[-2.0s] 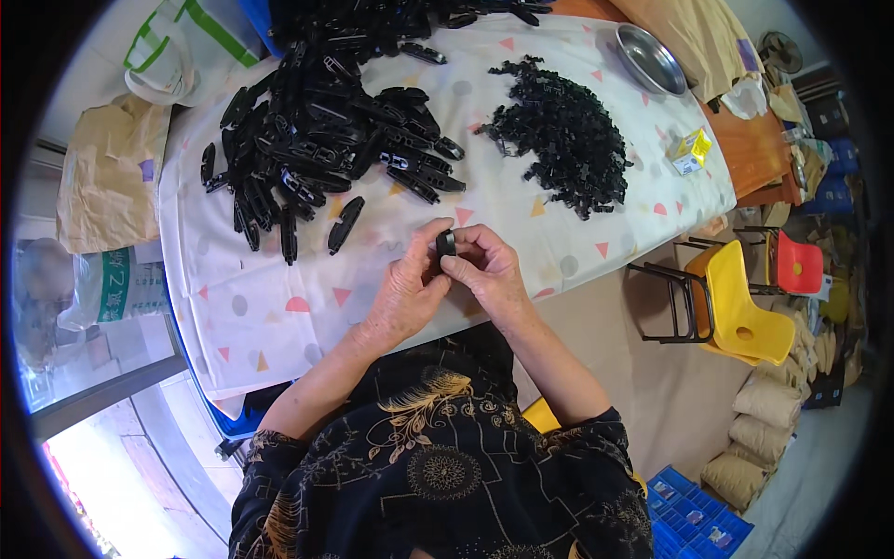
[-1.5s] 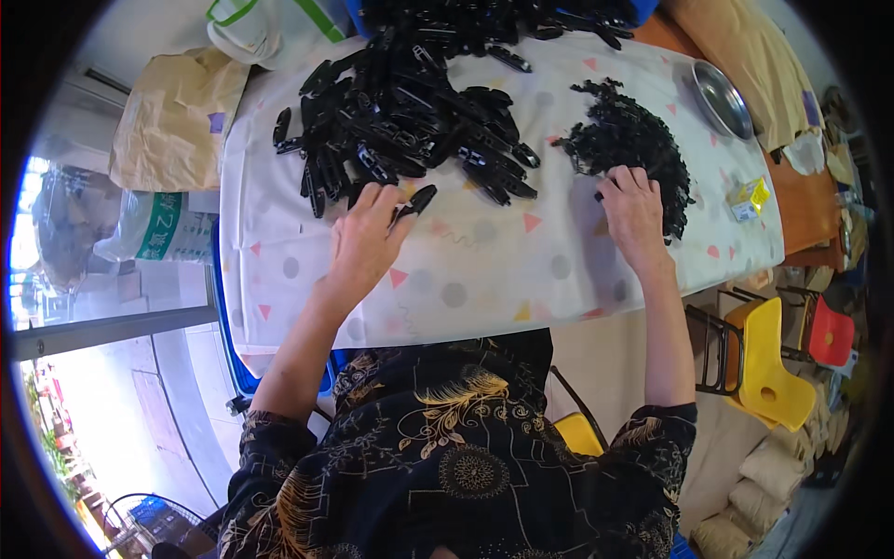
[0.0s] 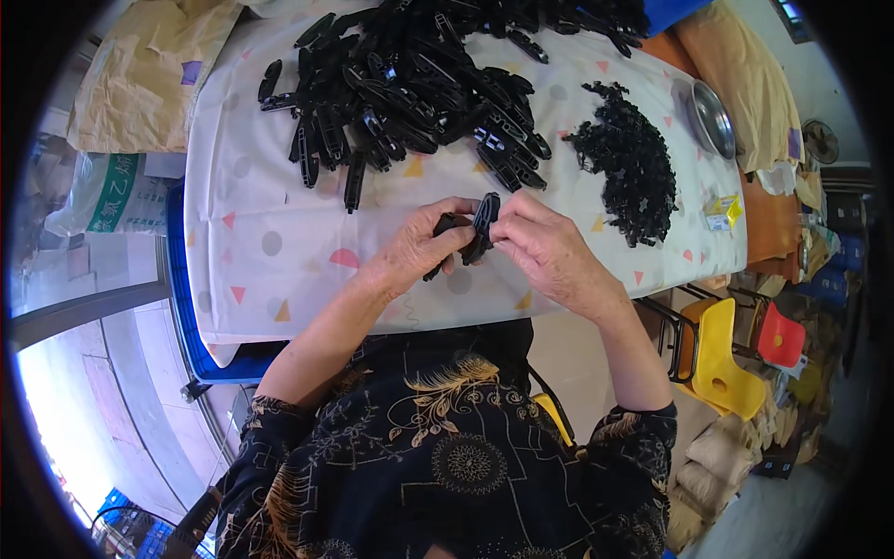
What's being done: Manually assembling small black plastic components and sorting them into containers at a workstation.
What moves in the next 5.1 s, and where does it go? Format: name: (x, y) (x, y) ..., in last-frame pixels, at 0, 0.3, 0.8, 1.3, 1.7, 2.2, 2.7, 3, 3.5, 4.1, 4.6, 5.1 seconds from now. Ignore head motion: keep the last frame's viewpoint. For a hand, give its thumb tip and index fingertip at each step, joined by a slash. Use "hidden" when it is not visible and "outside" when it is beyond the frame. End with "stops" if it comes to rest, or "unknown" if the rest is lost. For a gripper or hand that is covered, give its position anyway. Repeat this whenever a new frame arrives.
black oblong plastic shell: (440, 245) (464, 243) (486, 246) (492, 249) (488, 251) (465, 256) (223, 254) stops
black oblong plastic shell: (482, 228) (491, 250) (518, 227) (525, 231) (520, 230) (491, 237) (350, 240) (271, 245) stops
black oblong plastic shell: (355, 182) (355, 182) (355, 182) (355, 182) (355, 182) (355, 182) (355, 182) (358, 165) (518, 222) (515, 220) (483, 213) (481, 227)
small black plastic clip: hidden hidden hidden hidden hidden hidden hidden (593, 168) (560, 218) (522, 225) hidden hidden
left hand: (472, 230)/(482, 213) (489, 253)/(495, 231) (509, 258)/(512, 201) (521, 267)/(520, 210) (519, 264)/(519, 208) (488, 265)/(496, 207) (315, 207)/(299, 188) (360, 184)/(351, 158) (503, 227)/(512, 193) (501, 235)/(509, 193) (482, 244)/(481, 191) (481, 263)/(485, 203)
right hand: (506, 242)/(502, 234) (508, 253)/(511, 241) (526, 239)/(530, 239) (541, 242)/(541, 246) (530, 241)/(529, 216) (496, 249)/(488, 230) (587, 160)/(597, 162) (593, 175)/(594, 171) (566, 226)/(564, 226) (525, 232)/(527, 236) (499, 223)/(499, 215) (478, 243)/(477, 223)

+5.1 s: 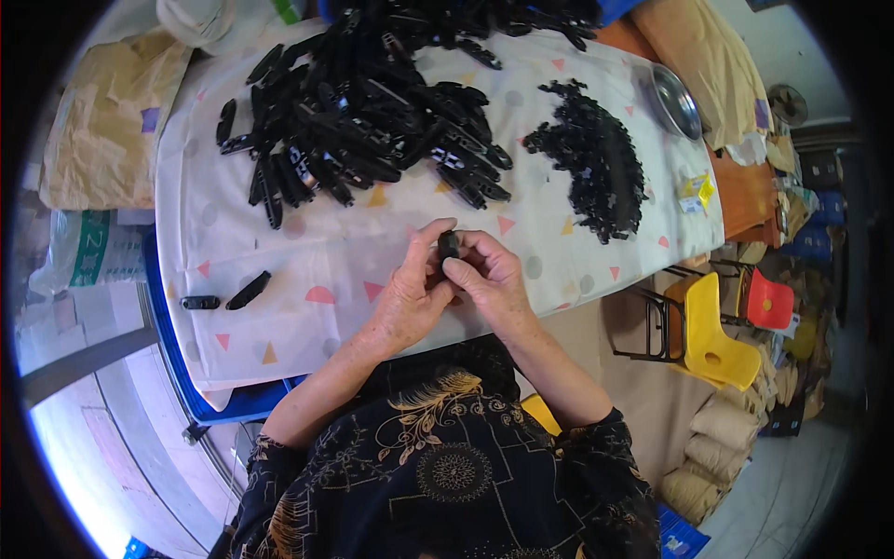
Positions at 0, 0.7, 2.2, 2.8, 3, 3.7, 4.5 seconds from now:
black oblong plastic shell: (448, 249) hidden (418, 290) (433, 308) (445, 303) (463, 285) hidden
black oblong plastic shell: (462, 187) (460, 192) (451, 263) (472, 295) (480, 284) (493, 252) hidden
left hand: (453, 283)/(449, 223) (436, 190)/(457, 181) (441, 247)/(459, 236) (474, 296)/(486, 269) (484, 296)/(490, 266) (481, 291)/(475, 234) (329, 243)/(338, 228)
right hand: (447, 264)/(444, 244) (568, 189)/(581, 185) (484, 242)/(473, 236) (489, 279)/(481, 275) (491, 277)/(482, 273) (486, 270)/(480, 243) (488, 225)/(487, 214)

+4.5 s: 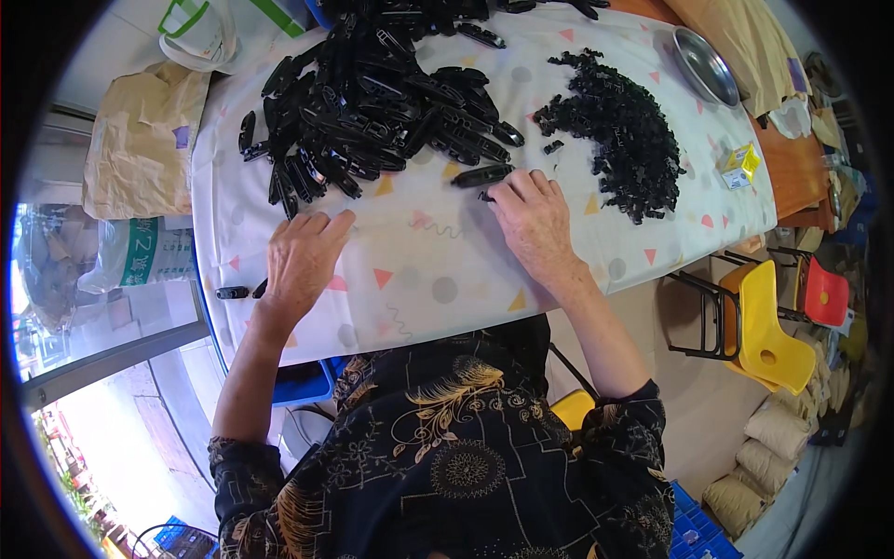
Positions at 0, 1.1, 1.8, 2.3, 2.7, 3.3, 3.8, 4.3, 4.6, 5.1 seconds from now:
black oblong plastic shell: (261, 288) (261, 288) (261, 288) (261, 288) (261, 288) (261, 288) (197, 286) (212, 285) stops
black oblong plastic shell: hidden (314, 262) (314, 262) (314, 262) (314, 262) (243, 269) (196, 275) (203, 267) stops
black oblong plastic shell: hidden (303, 230) (303, 230) (303, 230) (303, 230) (274, 235) (243, 249) (219, 261) stops
black oblong plastic shell: (482, 175) (491, 201) (467, 247) (478, 248) (499, 225) hidden hidden hidden hidden hidden
black oblong plastic shell: (286, 191) (286, 191) (286, 191) (286, 191) (286, 191) (286, 191) (286, 191) (306, 207) (414, 213) (474, 226)
small black plastic clip: (486, 196) (515, 207) hidden hidden hidden hidden hidden hidden hidden hidden
small black plastic clip: hidden hidden hidden hidden hidden hidden hidden (555, 143) (491, 199) (494, 221)
left hand: (342, 234)/(349, 220) (479, 210)/(485, 197) (463, 249)/(479, 231) (482, 267)/(484, 233) (505, 260)/(502, 195) (338, 255)/(336, 235) (248, 228)/(236, 214) (310, 211)/(302, 190) (408, 222)/(415, 191) (466, 233)/(475, 206)
right hand: (504, 207)/(501, 196) (524, 213)/(523, 214) (491, 255)/(488, 251) (497, 249)/(490, 225) (497, 243)/(492, 212) (520, 231)/(521, 204) (564, 155)/(561, 144) (555, 155)/(555, 150) (498, 207)/(502, 205) (501, 231)/(505, 227)

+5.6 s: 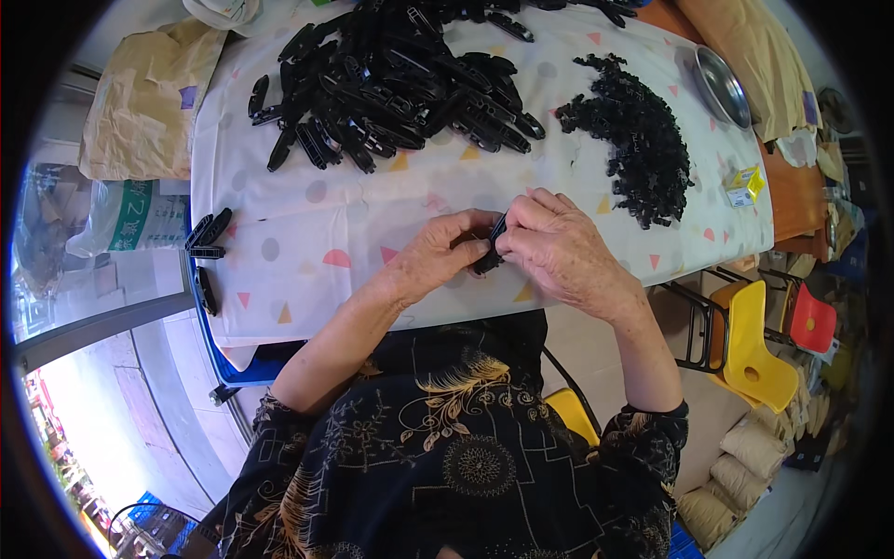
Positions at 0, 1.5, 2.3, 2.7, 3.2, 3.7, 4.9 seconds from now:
black oblong plastic shell: (492, 247) (470, 160) (473, 211) (469, 154) hidden hidden (420, 257)
black oblong plastic shell: hidden hidden hidden hidden (473, 146) (478, 138) (470, 204)
small black plastic clip: hidden hidden (565, 116) (571, 178) (566, 197) (540, 198) (484, 200)
left hand: (488, 246)/(507, 225) (483, 165)/(466, 123) (479, 228)/(475, 157) (470, 161)/(470, 132) (440, 142)/(458, 136) (470, 159)/(465, 145) (462, 201)/(466, 201)
right hand: (518, 259)/(519, 249) (575, 146)/(575, 131) (590, 143)/(584, 125) (580, 181)/(579, 169) (571, 207)/(570, 191) (548, 207)/(549, 204) (482, 211)/(486, 199)

